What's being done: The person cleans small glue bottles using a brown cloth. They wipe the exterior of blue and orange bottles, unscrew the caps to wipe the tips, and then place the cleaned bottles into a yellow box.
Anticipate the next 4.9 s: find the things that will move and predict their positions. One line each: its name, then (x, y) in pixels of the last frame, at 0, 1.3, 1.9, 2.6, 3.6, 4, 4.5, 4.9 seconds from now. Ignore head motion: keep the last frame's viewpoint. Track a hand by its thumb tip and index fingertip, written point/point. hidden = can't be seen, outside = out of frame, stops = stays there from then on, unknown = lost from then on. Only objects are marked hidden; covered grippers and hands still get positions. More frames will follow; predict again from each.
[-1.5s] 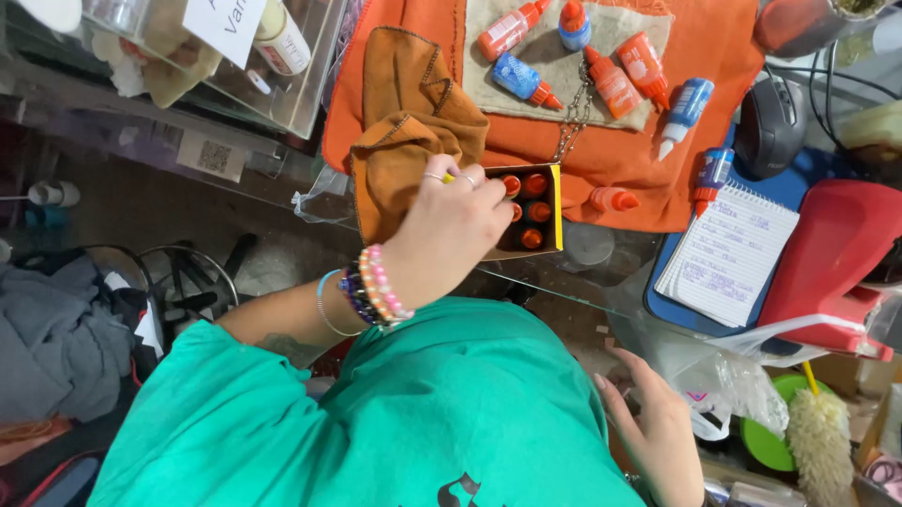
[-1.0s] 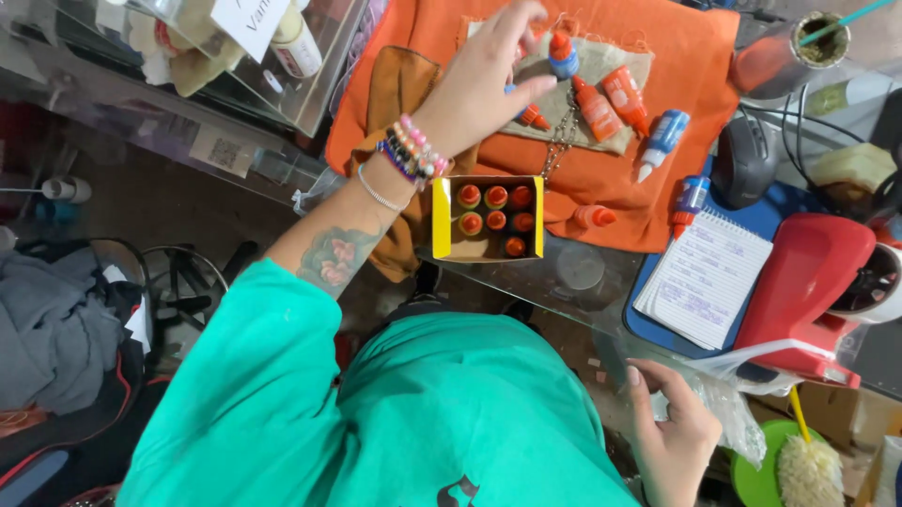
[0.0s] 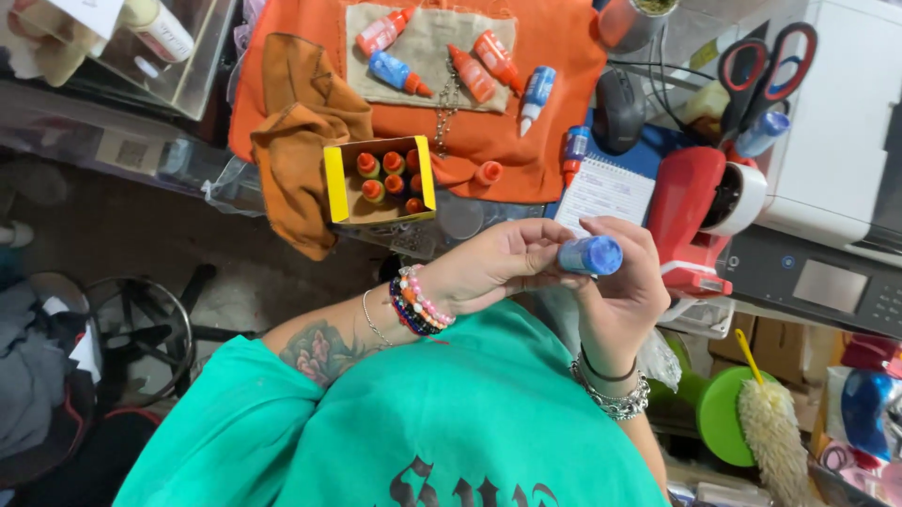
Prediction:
blue glue bottle with orange cap: (589, 256) (293, 233) (271, 208) (274, 201) (274, 205) (306, 202) (340, 205) (366, 184)
brown cloth: (303, 138) (298, 133) (283, 135) (293, 144) (292, 141) (290, 131) (252, 103) (277, 123)
left hand: (561, 249)/(577, 244) (274, 234)/(286, 228) (275, 211)/(267, 185) (286, 223)/(292, 205) (266, 200)/(273, 182) (260, 186)/(238, 165) (267, 164)/(288, 160) (339, 206)/(350, 132)
right hand: (561, 273)/(595, 230) (306, 249)/(304, 250) (295, 246)/(290, 227) (287, 228)/(293, 247) (274, 228)/(282, 210) (311, 230)/(327, 207) (364, 213)/(379, 202) (387, 198)/(400, 185)

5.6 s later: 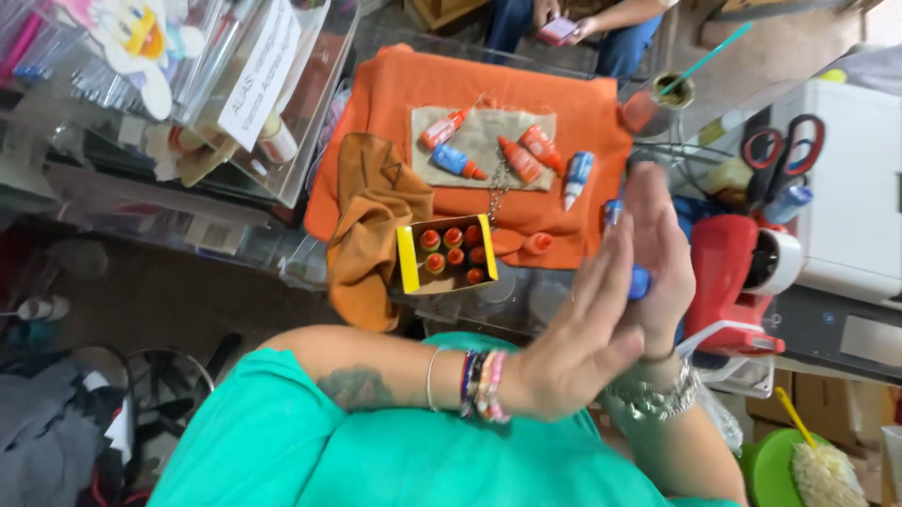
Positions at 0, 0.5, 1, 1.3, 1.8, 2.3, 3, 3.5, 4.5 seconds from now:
blue glue bottle with orange cap: (637, 283) (632, 256) (628, 235) (626, 224) (648, 238) (604, 237) (562, 261) (583, 301) (585, 304)
left hand: (639, 339)/(634, 235) (637, 223)/(644, 176) (617, 239)/(619, 194) (629, 204)/(628, 150) (629, 245)/(638, 209) (616, 217)/(615, 226) (536, 189)/(571, 247) (499, 169)/(598, 211) (569, 297)/(584, 288)
right hand: (669, 216)/(651, 171) (652, 220)/(645, 171) (648, 202)/(631, 174) (624, 225)/(633, 189) (658, 186)/(639, 183) (633, 212)/(622, 182) (559, 283)/(563, 273) (586, 354)/(564, 329) (552, 322)/(568, 279)

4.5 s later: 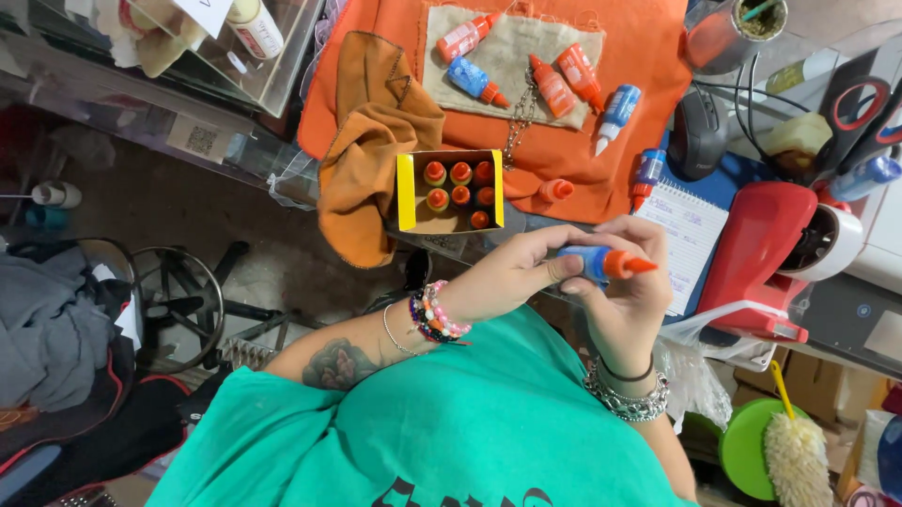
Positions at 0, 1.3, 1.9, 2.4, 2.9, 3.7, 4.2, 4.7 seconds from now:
blue glue bottle with orange cap: (603, 263) (439, 253) (377, 240) (361, 248) (357, 233) (354, 230) (357, 224) (353, 219)
brown cloth: (372, 141) (350, 143) (247, 139) (275, 127) (269, 106) (289, 106) (302, 109) (312, 116)
left hand: (586, 253)/(605, 245) (363, 240)/(345, 239) (327, 236)/(331, 203) (337, 239)/(349, 211) (334, 219)/(326, 223) (329, 207)/(325, 212) (337, 205)/(336, 211) (328, 195)/(338, 203)
right hand: (562, 279)/(588, 232) (438, 275)/(421, 240) (364, 253)/(374, 218) (352, 253)/(353, 271) (374, 237)/(368, 217) (364, 213)/(351, 245) (362, 214)/(346, 220) (358, 228)/(364, 257)

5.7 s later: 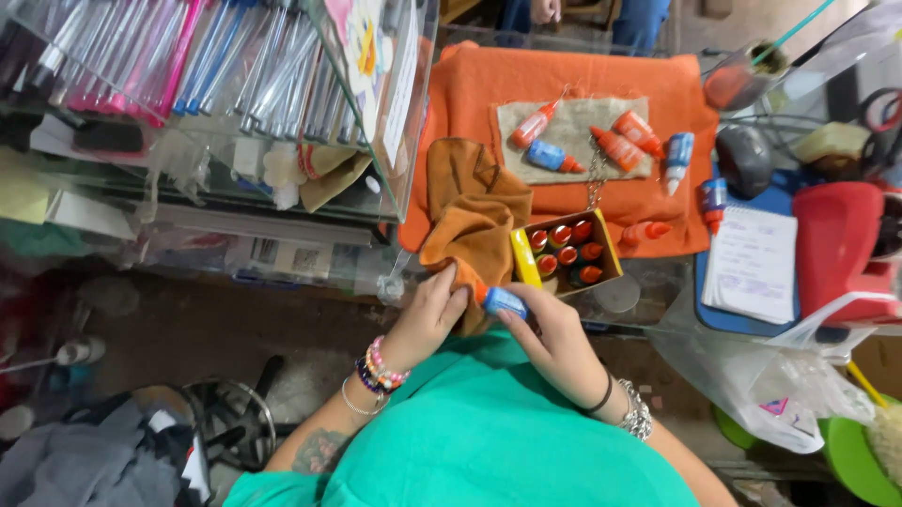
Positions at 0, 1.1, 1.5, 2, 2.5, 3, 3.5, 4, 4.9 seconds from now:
blue glue bottle with orange cap: (502, 300) (488, 307) (487, 302) (489, 313) (591, 285) (588, 247) (528, 251) (525, 246) (519, 239)
orange glue bottle: (644, 232) (644, 232) (644, 232) (644, 232) (644, 232) (644, 232) (644, 232) (644, 232) (678, 221)
left hand: (464, 288)/(469, 276) (432, 269)/(444, 241) (473, 316)/(461, 282) (462, 310)/(452, 303) (450, 272)/(439, 291) (527, 298)/(529, 283) (523, 310)/(527, 282) (485, 312)/(515, 276) (442, 276)/(423, 271)
right hand: (500, 311)/(495, 285) (499, 318)/(486, 294) (492, 317)/(487, 290) (489, 325)/(492, 294) (560, 273)/(585, 260) (590, 255)/(595, 232) (528, 258)/(521, 246) (518, 244)/(515, 240) (651, 229)/(658, 220)

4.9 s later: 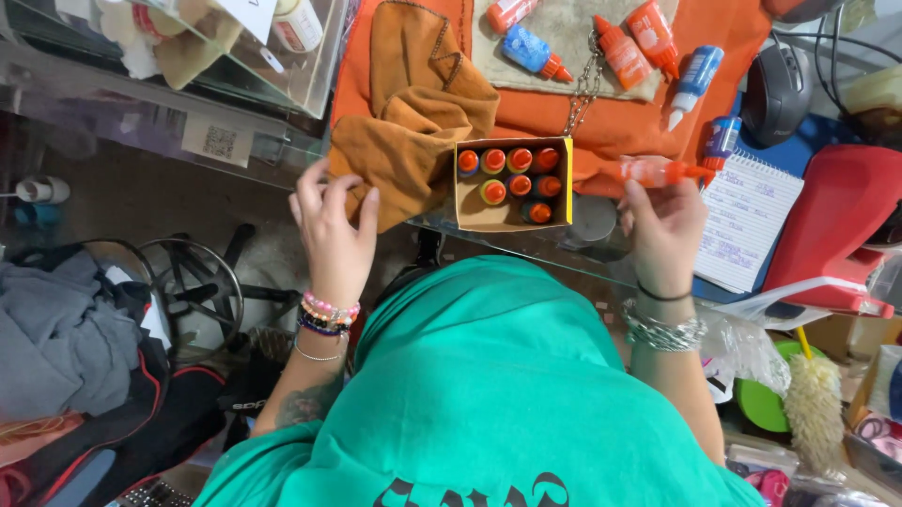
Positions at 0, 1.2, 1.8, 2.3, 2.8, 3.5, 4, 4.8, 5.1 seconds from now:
brown cloth: (409, 120) (407, 142) (404, 133) (405, 130) (406, 124) (411, 132) (418, 120) (413, 118) (401, 130)
orange glue bottle: (660, 172) (445, 260) (453, 244) (457, 237) (466, 227) (444, 244) (497, 204) (465, 194) (463, 188)
left hand: (376, 192)/(354, 182) (407, 248)/(388, 206) (404, 239)/(406, 219) (403, 225)/(406, 207) (378, 189)/(367, 153) (411, 226)/(396, 232) (385, 194)/(383, 184) (375, 209)/(375, 196) (298, 199)/(332, 172)
right hand: (628, 174)/(641, 164) (434, 272)/(428, 235) (440, 254)/(429, 250) (436, 249)/(427, 238) (458, 245)/(460, 200) (431, 259)/(429, 228) (486, 212)/(490, 183) (467, 200)/(465, 189) (741, 102)/(731, 109)

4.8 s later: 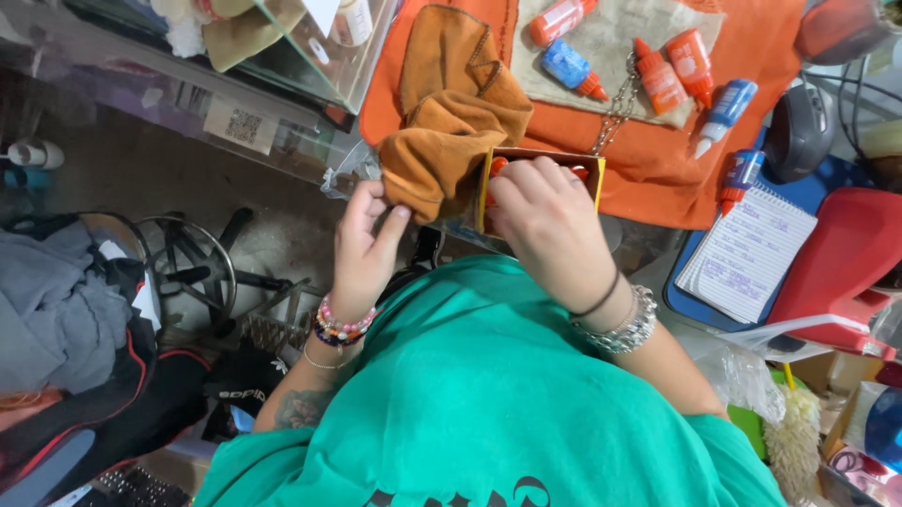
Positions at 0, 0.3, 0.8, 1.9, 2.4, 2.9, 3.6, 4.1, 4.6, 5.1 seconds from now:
brown cloth: (448, 120) (433, 129) (431, 130) (438, 157) stops
blue glue bottle with white cap: (724, 114) (724, 114) (756, 108) (649, 278) (638, 287) (641, 300) (643, 282) (654, 298) (640, 268) (641, 276)
left hand: (403, 207)/(403, 194) (325, 190)/(359, 166) (388, 207)/(386, 188) (574, 286)/(571, 225) (647, 311)/(668, 279) (655, 313)/(670, 291) (670, 314)/(680, 266) (682, 321)/(696, 293) (670, 304)/(677, 252) (701, 332)/(699, 270)
right hand: (497, 207)/(497, 196) (778, 136)/(768, 142) (743, 110)/(744, 131) (647, 308)/(686, 270) (653, 286)/(666, 269) (635, 311)/(663, 292) (639, 287)/(658, 260) (658, 281)/(671, 281) (632, 301)/(688, 271) (657, 311)/(637, 271)

